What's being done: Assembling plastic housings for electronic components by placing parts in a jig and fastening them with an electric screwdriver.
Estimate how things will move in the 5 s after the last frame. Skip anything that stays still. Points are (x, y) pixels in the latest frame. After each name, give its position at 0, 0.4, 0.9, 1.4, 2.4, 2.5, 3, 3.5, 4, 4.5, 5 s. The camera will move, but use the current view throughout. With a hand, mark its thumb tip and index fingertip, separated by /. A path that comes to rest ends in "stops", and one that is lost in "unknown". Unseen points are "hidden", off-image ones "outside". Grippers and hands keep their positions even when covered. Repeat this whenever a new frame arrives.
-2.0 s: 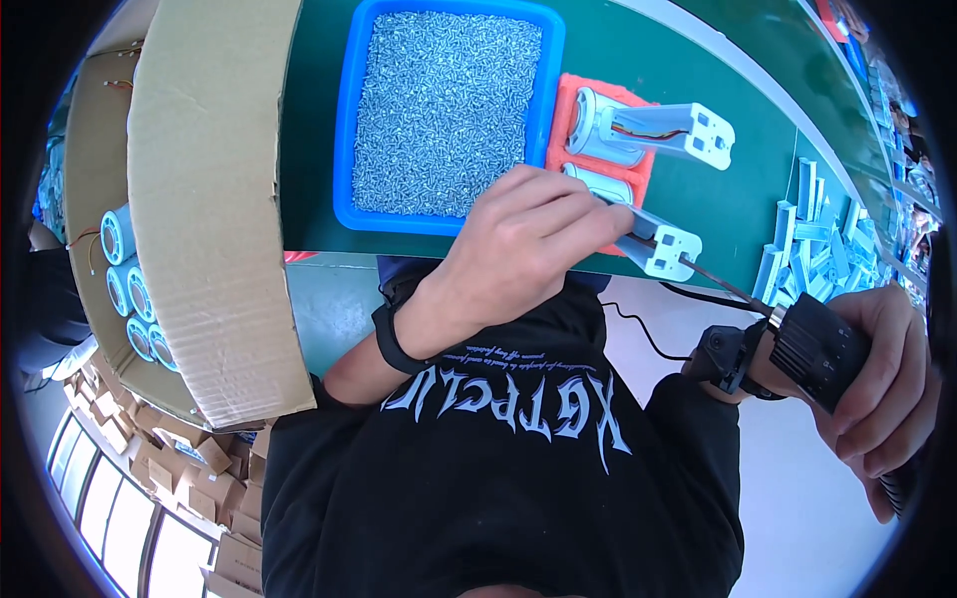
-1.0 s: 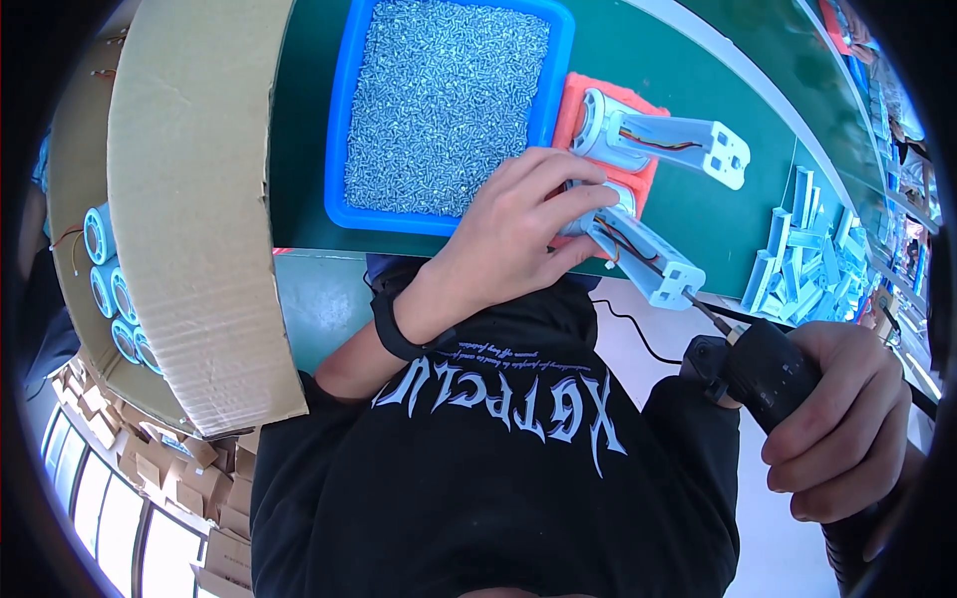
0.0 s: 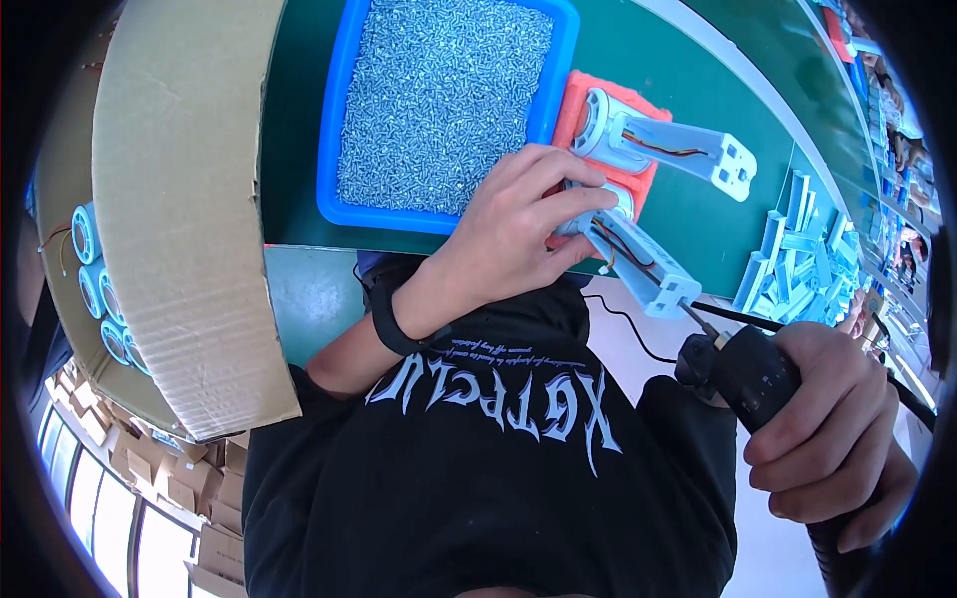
black electric screwdriver: (778, 407) (868, 463) hidden hidden (888, 314) (886, 314) (879, 317) (869, 306) (872, 291) (869, 291) (896, 308)
light blue plastic housing with wires: (658, 144) (658, 144) (658, 144) (658, 144) (663, 162) (663, 162) (652, 156) (652, 156) (658, 163) (669, 165) (651, 148)
left hand: (579, 239)/(613, 203) (585, 238)/(612, 202) (497, 167)/(501, 157) (506, 129)/(509, 123) (640, 164)/(661, 150) (644, 166)/(664, 155) (505, 147)/(507, 128) (547, 128)/(548, 117) (610, 149)/(631, 135) (617, 143)/(626, 126) (628, 153)/(645, 140)

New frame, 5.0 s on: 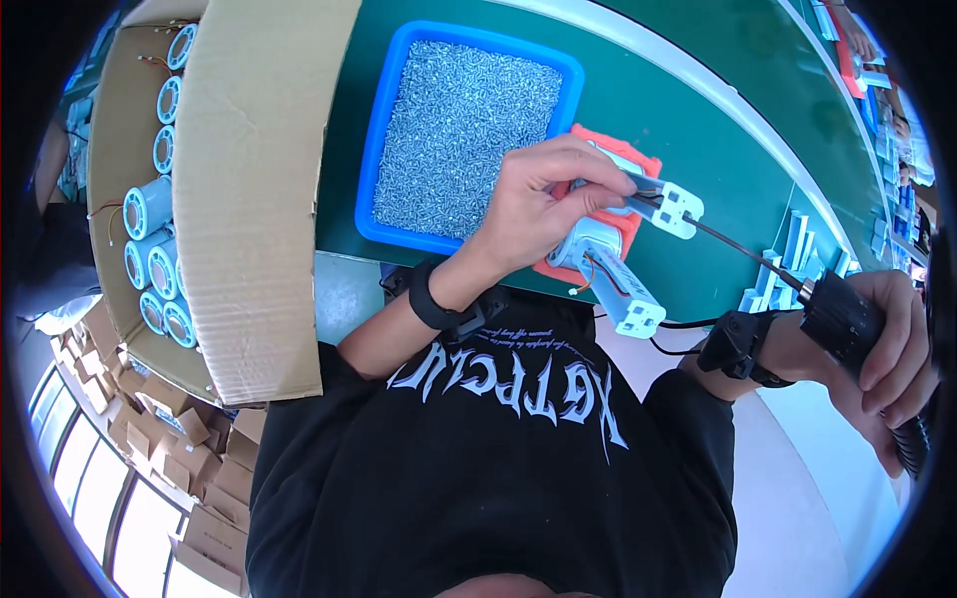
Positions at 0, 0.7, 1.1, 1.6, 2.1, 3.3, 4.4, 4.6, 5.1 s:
black electric screwdriver: (855, 335) (821, 319) (811, 305) (808, 299) (818, 270) (834, 318) (805, 321) (800, 324) (807, 296)
left hand: (614, 198)/(627, 188) (513, 196)/(519, 183) (515, 178)/(518, 174) (593, 169)/(597, 163) (596, 180)/(595, 173) (597, 188)/(598, 180) (604, 213)/(623, 169) (601, 211)/(622, 171) (594, 207)/(623, 166)

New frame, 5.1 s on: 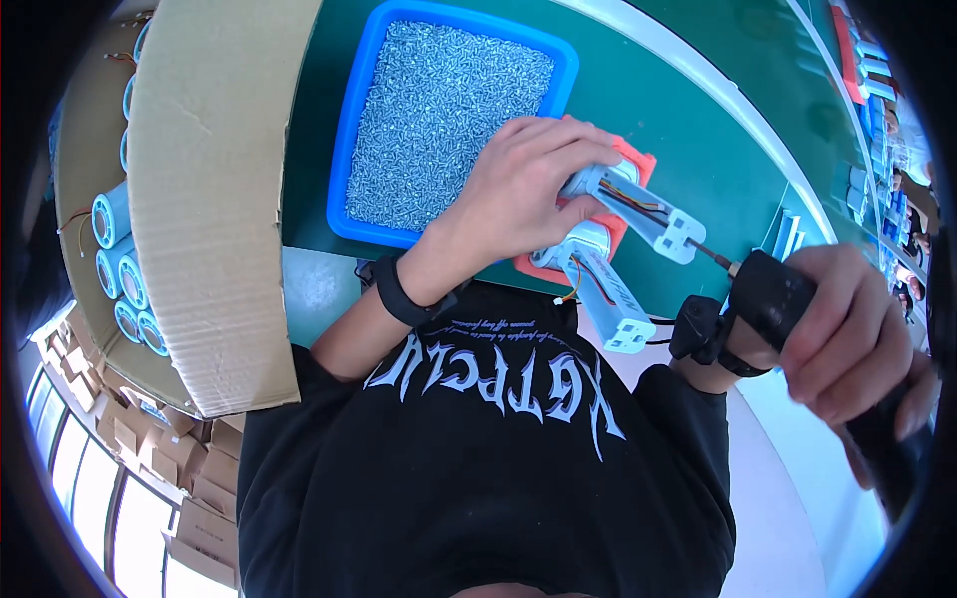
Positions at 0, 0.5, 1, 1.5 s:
black electric screwdriver: (804, 329) (704, 212) (647, 166) (645, 167)
light blue plastic housing with wires: (595, 287) (595, 287) (613, 238) hidden
light blue plastic housing with wires: (631, 202) (619, 182) (619, 182) hidden
left hand: (580, 202)/(614, 162) (579, 211)/(600, 163) (578, 255)/(612, 212) unknown

